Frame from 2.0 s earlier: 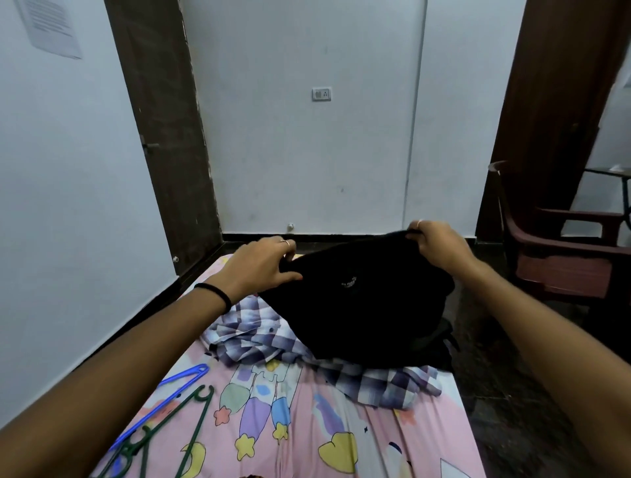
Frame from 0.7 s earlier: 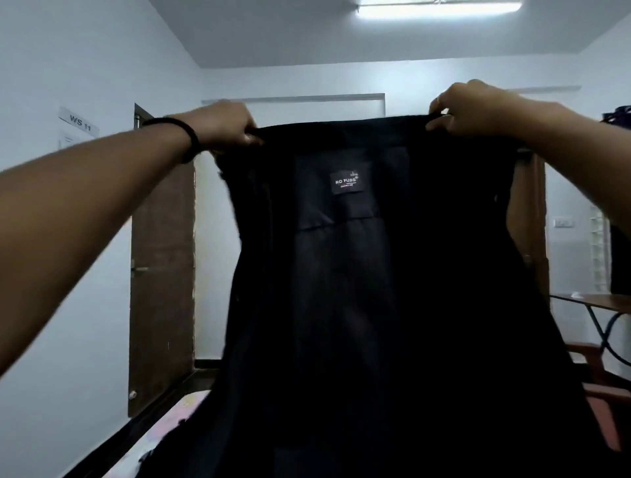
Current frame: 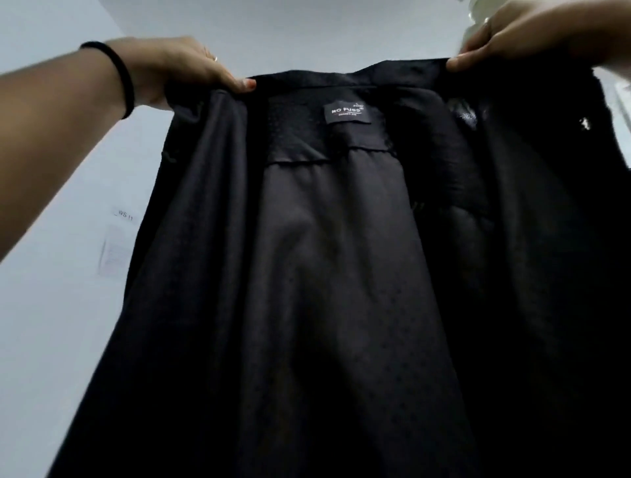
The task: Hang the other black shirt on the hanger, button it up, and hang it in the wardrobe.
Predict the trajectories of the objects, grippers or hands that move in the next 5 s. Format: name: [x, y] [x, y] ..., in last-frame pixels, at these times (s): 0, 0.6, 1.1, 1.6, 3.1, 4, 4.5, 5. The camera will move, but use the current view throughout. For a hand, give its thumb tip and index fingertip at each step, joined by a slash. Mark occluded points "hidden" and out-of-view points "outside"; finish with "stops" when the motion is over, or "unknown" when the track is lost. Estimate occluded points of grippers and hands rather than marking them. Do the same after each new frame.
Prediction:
black shirt: [355, 276] outside outside outside outside outside outside outside
left hand: [257, 87]/[242, 102] outside outside outside outside outside outside outside
right hand: [439, 70]/[449, 92] outside outside outside outside outside outside outside

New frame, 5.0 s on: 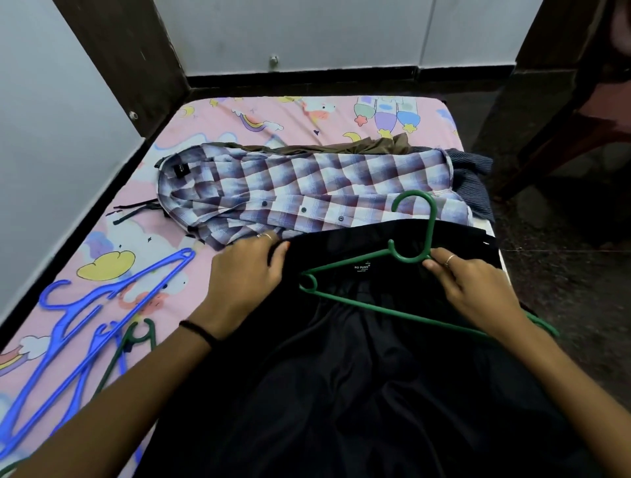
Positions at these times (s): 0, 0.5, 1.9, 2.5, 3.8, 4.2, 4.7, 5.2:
black shirt: [365, 360] [374, 367] [442, 362] [502, 406] [391, 361] outside hidden hidden
green plastic hanger: [414, 281] [380, 270] [401, 272] [393, 233] [379, 183] [301, 79] hidden hidden
left hand: [284, 241]/[273, 249] [337, 263]/[322, 248] [350, 262]/[361, 244] [316, 202]/[342, 180] [314, 151]/[328, 127] [142, 15]/outside unknown
right hand: [425, 264]/[426, 253] [379, 241]/[379, 235] [559, 197]/[558, 179] outside [537, 242]/[527, 264] outside unknown

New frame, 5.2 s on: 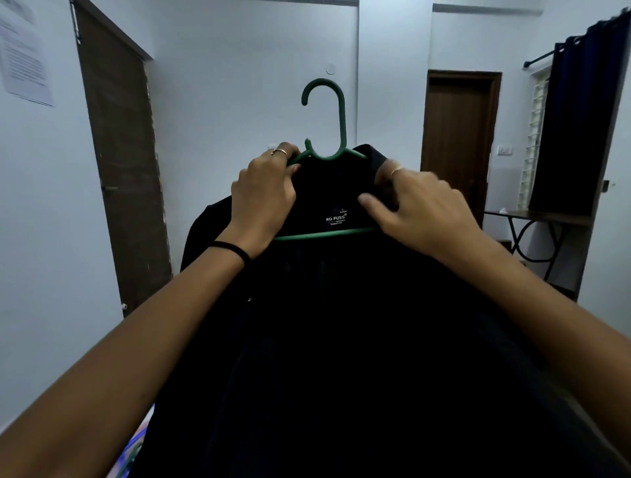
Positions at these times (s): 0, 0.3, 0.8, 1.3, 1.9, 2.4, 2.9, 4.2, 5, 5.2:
black shirt: [340, 330] [350, 309] [365, 327] [363, 307] [412, 149] [390, 36] [326, 332] outside outside outside
green plastic hanger: [325, 187] [351, 186] [361, 229] [374, 183] outside outside [325, 246] [331, 396] stops
left hand: [293, 162]/[295, 151] [323, 159]/[321, 150] [322, 210]/[305, 201] [308, 191]/[299, 179] [275, 162]/[255, 140] outside unknown
right hand: [362, 194]/[382, 177] [395, 199]/[418, 160] [408, 222]/[408, 210] [428, 185]/[425, 172] outside outside [362, 241]/[359, 235] [369, 446]/[380, 442] [361, 407]/[361, 408] [335, 407]/[336, 410]

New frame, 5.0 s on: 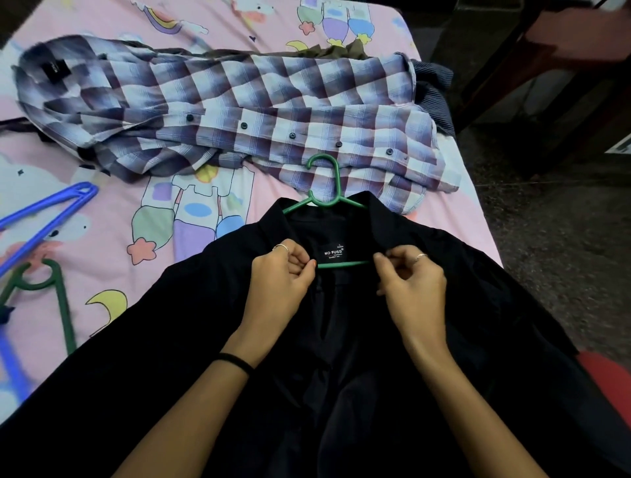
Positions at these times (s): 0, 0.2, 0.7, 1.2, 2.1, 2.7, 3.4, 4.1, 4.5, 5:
black shirt: [330, 360] [321, 360] [316, 363] [312, 363] [310, 360] [309, 357] stops
left hand: [311, 263]/[307, 264] [313, 261]/[312, 259] [314, 254]/[313, 253] [313, 255]/[312, 254] [318, 259]/[318, 257] [316, 255]/[319, 250] [311, 254]/[318, 248] [315, 257]/[321, 252] [311, 255]/[317, 250] [311, 252]/[310, 253]
right hand: [377, 251]/[379, 257] [333, 249]/[335, 258] [334, 246]/[340, 253] [319, 264]/[329, 254] [332, 249]/[329, 245] [323, 245]/[321, 244] [321, 253]/[323, 248] [324, 257]/[324, 254] [322, 255]/[321, 252] [320, 258]/[317, 257]

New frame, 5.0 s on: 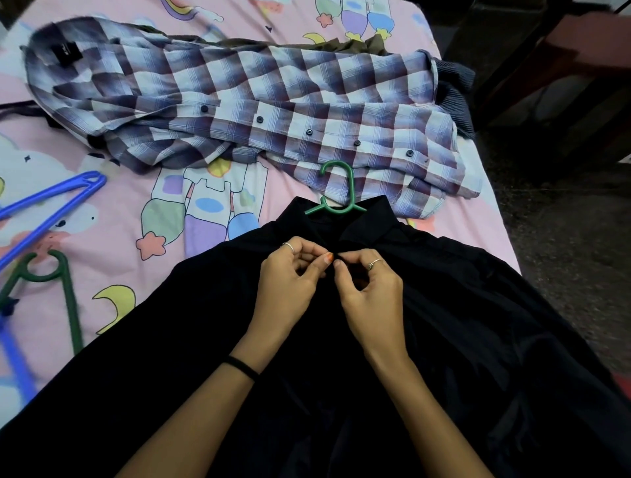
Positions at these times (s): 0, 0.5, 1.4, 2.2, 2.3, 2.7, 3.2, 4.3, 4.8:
black shirt: [325, 360] [323, 358] [318, 357] [316, 360] [315, 360] [314, 360] [317, 359] [323, 364] [337, 427]
left hand: [328, 255]/[328, 256] [333, 254]/[332, 258] [320, 252]/[326, 253] [316, 245]/[320, 263] [315, 246]/[320, 264] [318, 245]/[321, 264] [317, 249]/[318, 268] [307, 249]/[314, 267] [301, 331]/[296, 326]
right hand: [338, 262]/[335, 261] [340, 256]/[335, 258] [333, 252]/[332, 253] [327, 260]/[325, 259] [327, 260]/[324, 257] [330, 258]/[327, 257] [330, 258]/[329, 252] [327, 256]/[333, 259] [366, 323]/[363, 305]

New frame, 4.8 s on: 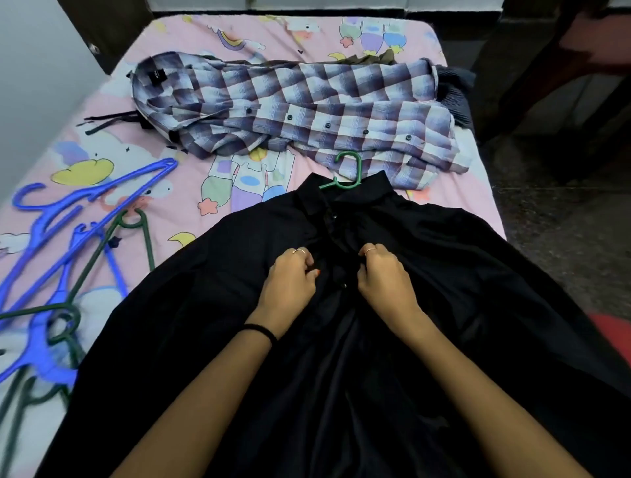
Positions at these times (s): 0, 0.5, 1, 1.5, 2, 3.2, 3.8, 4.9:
black shirt: [340, 340] [342, 337] [353, 333] [352, 335] [347, 336] [343, 338] [339, 334] [346, 340]
left hand: [315, 267]/[311, 264] [311, 261]/[299, 240] [341, 254]/[342, 252] [338, 269]/[341, 268] [343, 274]/[352, 266] [338, 276]/[340, 270] [342, 270]/[340, 267] [333, 258]/[342, 247]
right hand: [365, 263]/[364, 251] [384, 249]/[378, 255] [385, 254]/[378, 251] [369, 261]/[368, 258] [357, 270]/[361, 273] [349, 272]/[344, 272] [343, 272]/[346, 274] [370, 302]/[379, 283]

